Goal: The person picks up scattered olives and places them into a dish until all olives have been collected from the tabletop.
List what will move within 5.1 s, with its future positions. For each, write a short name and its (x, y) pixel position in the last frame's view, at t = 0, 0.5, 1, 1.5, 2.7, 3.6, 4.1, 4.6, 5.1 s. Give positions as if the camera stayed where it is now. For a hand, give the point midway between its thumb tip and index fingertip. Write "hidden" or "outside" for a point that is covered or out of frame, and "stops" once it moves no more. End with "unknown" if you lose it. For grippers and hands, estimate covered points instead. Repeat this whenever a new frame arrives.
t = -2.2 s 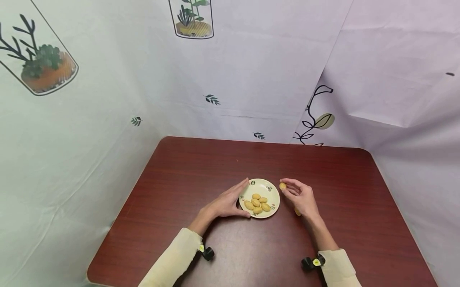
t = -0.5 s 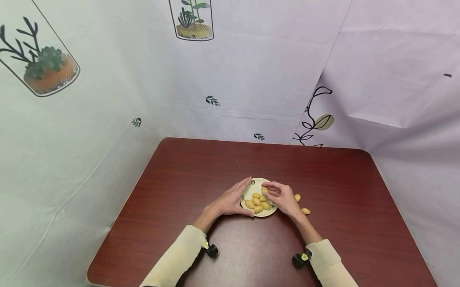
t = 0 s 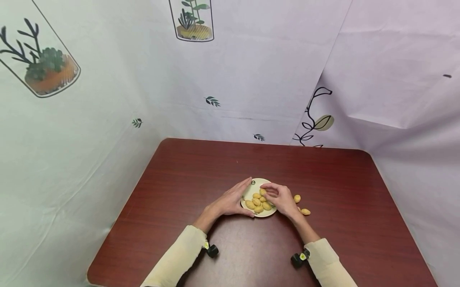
right hand: (260, 194) (259, 193) (259, 194) (259, 194) (296, 185) (295, 197) stops

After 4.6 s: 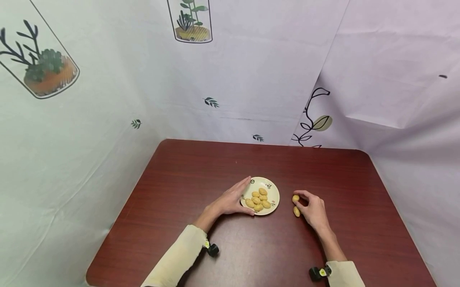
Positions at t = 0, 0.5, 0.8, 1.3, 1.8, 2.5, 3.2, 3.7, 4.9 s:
yellow olive: (295, 199) (294, 198) (293, 196) (286, 190) (277, 189) (271, 200) stops
right hand: (293, 199) (292, 199) (291, 197) (283, 191) (274, 191) (271, 195) (268, 200) (276, 197) (305, 205)

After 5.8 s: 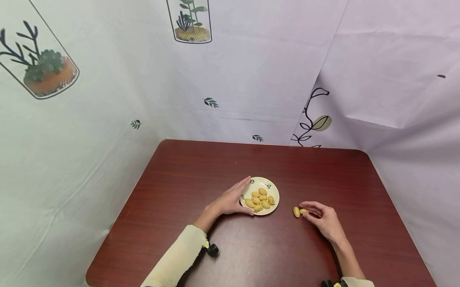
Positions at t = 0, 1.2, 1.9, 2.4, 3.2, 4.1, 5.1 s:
yellow olive: (304, 211) (302, 203) (284, 191) (269, 185) (256, 187) stops
right hand: (300, 212) (299, 204) (281, 191) (265, 186) (252, 187) (251, 188) (271, 185)

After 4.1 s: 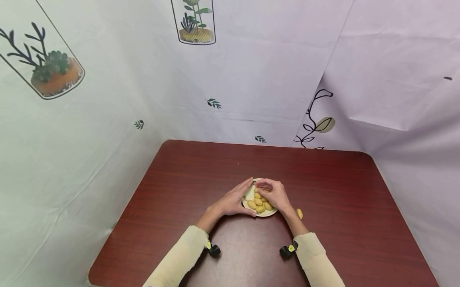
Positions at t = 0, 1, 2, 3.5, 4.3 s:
right hand: (254, 189) (273, 186) (296, 207) (298, 215) (295, 210)

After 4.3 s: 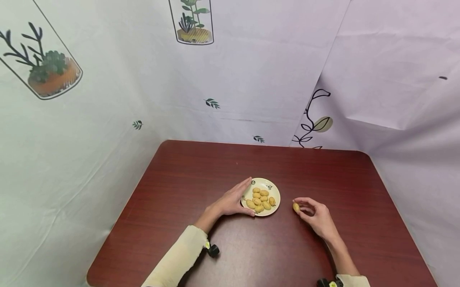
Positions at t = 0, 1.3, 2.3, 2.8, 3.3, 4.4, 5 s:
yellow olive: (296, 207) (296, 219) (305, 220) (304, 219) (301, 220) (299, 219) (293, 209)
right hand: (293, 209) (278, 198) (305, 219) (302, 221) (299, 222) (297, 221) (289, 210)

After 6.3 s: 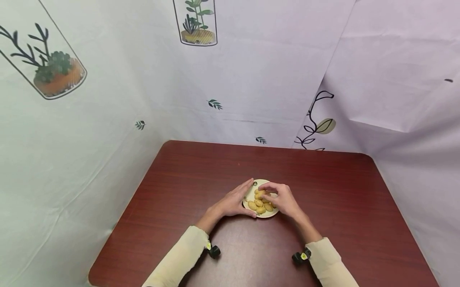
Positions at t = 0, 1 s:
yellow olive: (262, 193) (250, 198)

